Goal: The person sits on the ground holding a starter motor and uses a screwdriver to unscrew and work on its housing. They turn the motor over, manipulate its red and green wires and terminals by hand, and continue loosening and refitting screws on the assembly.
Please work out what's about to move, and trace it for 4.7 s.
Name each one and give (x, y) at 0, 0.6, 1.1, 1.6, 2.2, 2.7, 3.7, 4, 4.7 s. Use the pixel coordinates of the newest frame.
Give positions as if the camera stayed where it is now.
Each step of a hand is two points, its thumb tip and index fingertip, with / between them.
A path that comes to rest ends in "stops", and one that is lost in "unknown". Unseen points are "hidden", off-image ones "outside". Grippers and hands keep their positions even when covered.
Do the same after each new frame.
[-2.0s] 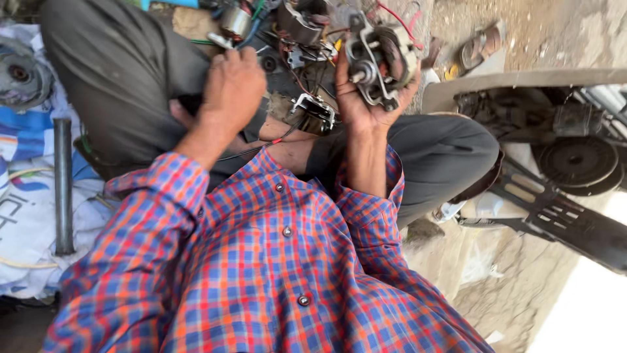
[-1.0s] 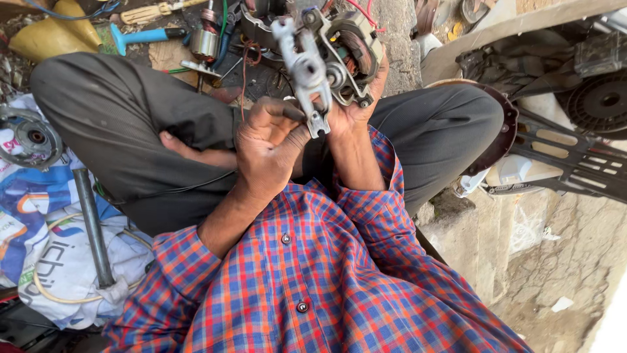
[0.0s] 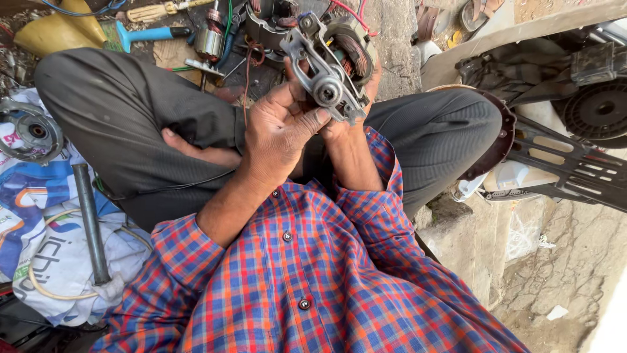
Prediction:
electric motor with wires: (347, 57) (334, 66) (342, 62) (342, 66) (331, 66) (328, 74) (332, 38) (322, 45) (323, 50)
metal motor end bracket: (321, 80) (310, 85) (318, 89) (316, 101) outside (126, 32) stops
green and yellow screwdriver: (136, 258) (136, 258) (136, 258) (136, 258) (136, 258) (136, 258) (154, 226) (168, 207) (235, 167)
left hand: (325, 111)/(327, 97) (313, 116)/(315, 108) (323, 125)/(328, 106) (318, 141)/(324, 119) (121, 17)/(113, 20) (143, 55)/(130, 43) (135, 255)/(125, 240) (154, 244)/(137, 216) (223, 203)/(206, 171)
right hand: (373, 49)/(332, 35) (368, 52)/(328, 30) (361, 45)/(326, 36) (364, 52)/(313, 36) (377, 47)/(297, 38) (373, 53)/(297, 50) (375, 29)/(327, 6) (372, 35)/(315, 9) (371, 31)/(308, 6)

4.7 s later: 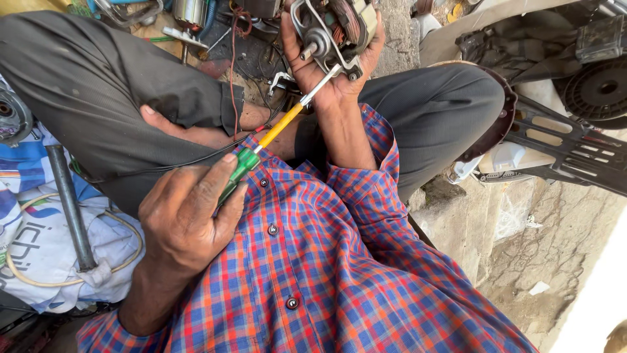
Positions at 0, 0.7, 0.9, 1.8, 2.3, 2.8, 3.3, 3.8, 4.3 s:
electric motor with wires: (335, 29) (332, 28) (331, 29) (330, 35) (329, 37) (236, 116) (233, 116) (219, 117) (220, 108)
green and yellow screwdriver: (259, 149) (268, 142) (268, 140) (318, 126) (313, 142) (198, 242) (206, 182) (170, 186) outside
left hand: (244, 185)/(231, 154) (250, 175)/(251, 149) (242, 173)/(258, 153) (293, 161)/(281, 145) (306, 163)/(303, 167) (234, 263)/(186, 285) (238, 219)/(211, 205) (213, 228)/(161, 187) outside
right hand: (384, 10)/outside (386, 10)/outside (385, 12)/outside (373, 19)/outside (374, 19)/outside (256, 79)/(217, 79) (249, 84)/(208, 97) (238, 84)/(221, 99) (243, 72)/(198, 94)

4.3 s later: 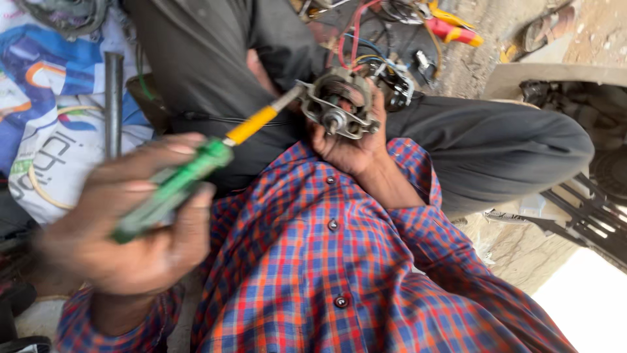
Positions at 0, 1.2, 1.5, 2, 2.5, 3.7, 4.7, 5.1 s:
electric motor with wires: (338, 105) (334, 99) (336, 98) (339, 96) (337, 95) (351, 110) (348, 104) (346, 104)
green and yellow screwdriver: (214, 154) (207, 147) (234, 186) (242, 138) (265, 143) (331, 164) (263, 159) (291, 171)
left hand: (207, 184)/(147, 166) (221, 173)/(170, 154) (254, 205)/(245, 183) (255, 168)/(210, 146) (273, 152)/(252, 134) (309, 207)/(325, 184) (254, 181)/(224, 168) (299, 208)/(276, 188)
right hand: (375, 78)/(325, 84) (369, 78)/(316, 84) (373, 77)/(321, 78) (377, 78)/(319, 84) (376, 69)/(317, 78) (387, 83)/(330, 91) (380, 79)/(330, 85) (382, 79)/(327, 86)

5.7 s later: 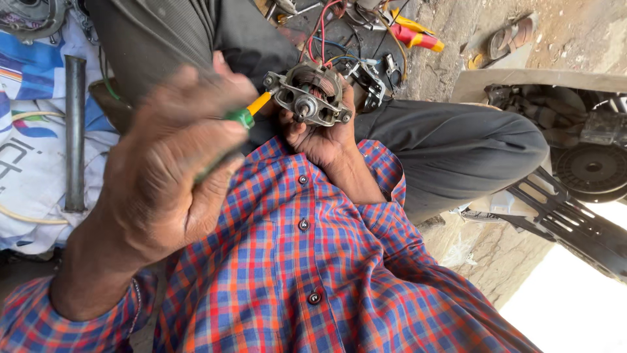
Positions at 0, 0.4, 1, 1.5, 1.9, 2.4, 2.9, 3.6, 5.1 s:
green and yellow screwdriver: (241, 119) (225, 118) (206, 111) (183, 109) (197, 108) (171, 106) (173, 115) (163, 109) (197, 124)
left hand: (261, 161)/(228, 127) (246, 150)/(194, 105) (233, 142)/(156, 89) (213, 133)/(148, 80) (213, 125)/(161, 76) (210, 132)/(123, 69) (209, 150)/(126, 106) (209, 145)/(108, 83) (223, 145)/(154, 91)

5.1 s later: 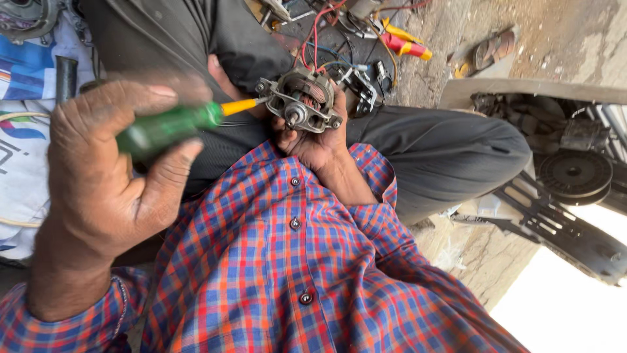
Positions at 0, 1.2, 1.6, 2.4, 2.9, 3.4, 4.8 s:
electric motor with wires: (301, 101) (298, 102) (297, 102) (298, 102) (304, 107) (300, 108) (419, 60)
green and yellow screwdriver: (201, 118) (289, 168) (291, 170) (310, 178) (317, 174) (305, 178) (458, 131)
left hand: (224, 139)/(162, 85) (270, 214)/(258, 201) (271, 218)/(262, 197) (311, 227)/(303, 208) (322, 230)/(315, 198) (318, 223)/(308, 201) (439, 138)/(461, 95)
right hand: (334, 80)/(286, 84) (336, 81)/(288, 90) (336, 82)/(288, 91) (336, 82)/(286, 88) (338, 75)/(282, 80) (330, 78)/(281, 79) (475, 53)/(428, 16)

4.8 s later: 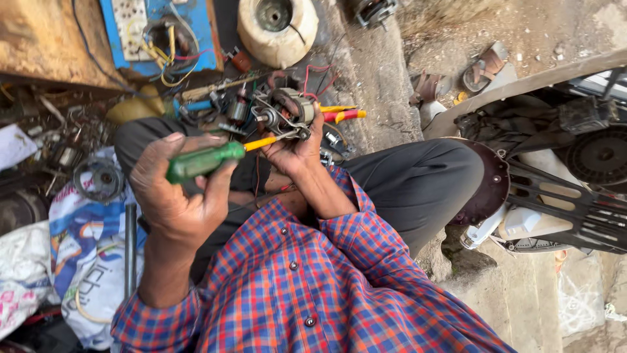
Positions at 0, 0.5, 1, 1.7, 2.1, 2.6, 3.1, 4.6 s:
electric motor with wires: (284, 112) (271, 121) (266, 119) (258, 129) (257, 128) (254, 125) stops
green and yellow screwdriver: (230, 152) (193, 172) (184, 184) (137, 178) (137, 175) (124, 162) (124, 160) (99, 167)
left hand: (238, 161)/(174, 134) (207, 180)/(142, 154) (196, 193)/(157, 186) (143, 190)/(91, 197) (158, 189)/(94, 186) (161, 164)/(85, 138) (160, 170)/(78, 142) (131, 180)/(49, 161)
right hand: (325, 90)/(274, 84) (305, 97)/(258, 96) (299, 100)/(251, 100) (284, 102)/(236, 105) (286, 104)/(237, 106) (282, 106)/(236, 103) (281, 104)/(239, 99) (276, 102)/(231, 102)

